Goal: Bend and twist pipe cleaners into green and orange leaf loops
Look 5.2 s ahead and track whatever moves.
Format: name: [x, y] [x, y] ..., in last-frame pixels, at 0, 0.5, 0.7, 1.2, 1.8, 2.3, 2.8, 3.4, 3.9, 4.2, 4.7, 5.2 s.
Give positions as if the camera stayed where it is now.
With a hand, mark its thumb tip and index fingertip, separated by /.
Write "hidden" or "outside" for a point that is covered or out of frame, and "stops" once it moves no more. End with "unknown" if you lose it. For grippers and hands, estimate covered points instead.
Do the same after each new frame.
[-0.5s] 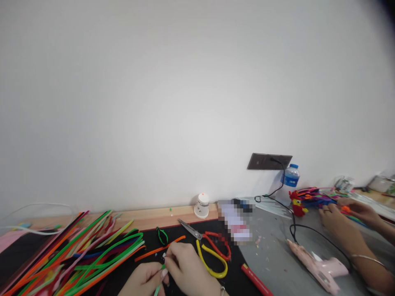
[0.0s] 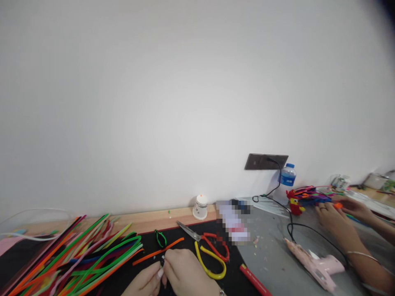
light green pipe cleaner: [162, 266] [163, 266] [164, 265] [161, 275] [159, 282] [162, 278] [165, 274] [162, 277] [161, 286] [160, 285] [161, 289] [164, 272]
right hand: [169, 263]/[168, 276] [170, 261]/[172, 273] [166, 260]/[173, 268] [167, 262]/[173, 266] [169, 254]/[176, 260] [165, 255]/[171, 254] [165, 261]/[170, 260] [169, 246]/[160, 274] [158, 290]/[165, 265] [160, 293]/[162, 281] [162, 295]/[164, 292] [160, 280]/[169, 275]

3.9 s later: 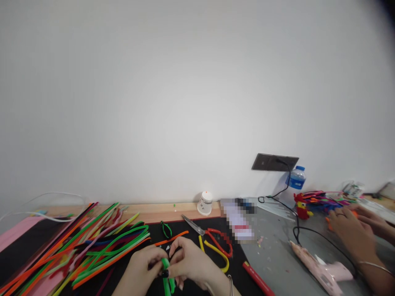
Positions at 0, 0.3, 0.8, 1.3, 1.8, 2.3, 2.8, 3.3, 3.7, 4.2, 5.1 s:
light green pipe cleaner: [167, 274] [166, 273] [167, 276] [170, 261] [175, 251] [173, 247] [172, 248] [170, 253] [175, 258] [176, 255] [181, 246]
left hand: [162, 264]/[168, 269] [164, 259]/[170, 264] [165, 262]/[170, 268] [166, 252]/[170, 243] [173, 254]/[173, 259] [176, 264]/[173, 268] [177, 270]/[171, 272] [179, 267]/[167, 277] [180, 273]/[168, 279] [179, 267]/[171, 277] [180, 271]/[176, 271]
right hand: [165, 277]/[170, 255] [166, 280]/[168, 270] [167, 282]/[170, 280] [167, 268]/[174, 264] [173, 251]/[176, 253] [170, 256]/[173, 259] [171, 254]/[174, 256] [168, 252]/[171, 247] [171, 244]/[170, 258] [176, 236]/[172, 251] [173, 243]/[177, 256]

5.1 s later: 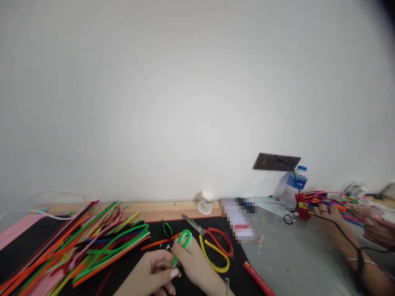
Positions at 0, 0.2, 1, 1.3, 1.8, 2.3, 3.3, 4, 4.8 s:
light green pipe cleaner: [181, 246] [184, 243] [185, 247] [185, 246] [184, 243] [181, 248] [161, 234] [174, 267] [170, 278]
orange pipe cleaner: [165, 241] [165, 241] [165, 241] [165, 241] [165, 241] [165, 241] [171, 246] [165, 244] [165, 244]
left hand: [180, 271]/[176, 270] [176, 253]/[176, 268] [173, 253]/[178, 253] [172, 251]/[174, 267] [171, 243]/[175, 255] [180, 271]/[175, 270] [167, 247]/[163, 245] [176, 292]/[181, 279] [180, 263]/[179, 272]
right hand: [173, 243]/[178, 256] [177, 237]/[178, 254] [176, 241]/[173, 258] [177, 239]/[176, 251] [176, 236]/[176, 249] [169, 249]/[172, 268] [184, 246]/[172, 249] [175, 254]/[170, 255] [173, 251]/[175, 256]

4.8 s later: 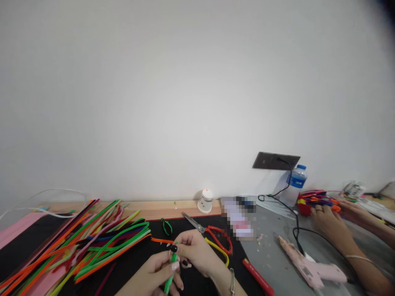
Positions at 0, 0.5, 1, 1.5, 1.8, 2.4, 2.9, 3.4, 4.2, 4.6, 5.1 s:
light green pipe cleaner: [171, 274] [169, 269] [168, 260] [169, 262] [169, 262] [171, 266] [169, 247] [158, 241] [147, 242] [147, 241] [151, 241]
orange pipe cleaner: [166, 242] [166, 242] [166, 242] [166, 242] [166, 242] [166, 242] [166, 242] [171, 241] [161, 237] [169, 227] [171, 234]
left hand: [181, 260]/[179, 268] [179, 258]/[176, 273] [177, 254]/[173, 270] [178, 257]/[175, 277] [179, 255]/[177, 266] [177, 263]/[174, 281] [174, 252]/[173, 258] [163, 234]/[160, 246] [165, 236]/[160, 245] [166, 237]/[154, 251] [154, 223]/[163, 235]
right hand: [173, 248]/[175, 252] [172, 247]/[173, 254] [169, 247]/[171, 249] [168, 250]/[176, 251] [172, 244]/[176, 251] [172, 254]/[173, 254] [177, 235]/[174, 237] [186, 243]/[178, 244] [178, 238]/[175, 246] [185, 231]/[181, 239] [188, 230]/[187, 240]

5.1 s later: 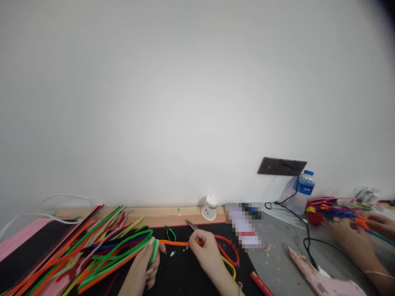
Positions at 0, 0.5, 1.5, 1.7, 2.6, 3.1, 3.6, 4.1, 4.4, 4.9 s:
light green pipe cleaner: [154, 251] [154, 249] [165, 259] [166, 262] [159, 283] [159, 290] [158, 283] [158, 289] [156, 279] [160, 275]
orange pipe cleaner: [175, 243] [174, 243] [162, 260] [162, 265] [169, 270] [171, 278] [168, 272] [170, 278] [167, 266] [173, 284]
left hand: [158, 231]/[167, 243] [158, 229]/[167, 242] [170, 254]/[167, 266] [172, 259]/[170, 271] [173, 258]/[169, 277] [174, 274]/[169, 283] [170, 260]/[167, 275] [174, 257]/[169, 277] [168, 254]/[165, 272] outside
right hand: [192, 239]/[192, 250] [193, 238]/[192, 248] [179, 256]/[178, 255] [178, 258]/[178, 258] [180, 260]/[178, 262] [185, 243]/[186, 250] [189, 238]/[190, 245] [185, 249]/[186, 252] [183, 257]/[181, 255] [178, 260]/[180, 260]

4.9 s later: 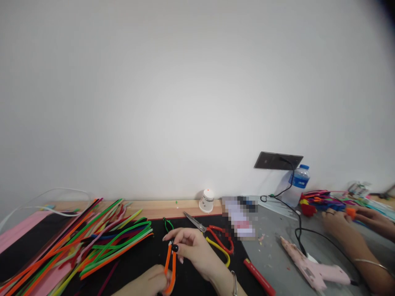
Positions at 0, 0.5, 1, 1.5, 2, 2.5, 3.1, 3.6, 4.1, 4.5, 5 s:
light green pipe cleaner: [158, 262] [162, 258] [166, 254] [169, 244] [170, 244] hidden hidden hidden hidden hidden hidden
orange pipe cleaner: [170, 270] [171, 265] [175, 244] [175, 241] [177, 240] [180, 235] [178, 234] [178, 236] stops
right hand: [175, 248]/[177, 249] [174, 243]/[176, 246] [184, 228]/[185, 232] [184, 229]/[187, 230] [181, 234]/[181, 234] [185, 227]/[186, 232] [181, 231]/[183, 236] [175, 240]/[174, 242] [174, 246]/[175, 249] [175, 245]/[177, 250] [176, 244]/[180, 247]

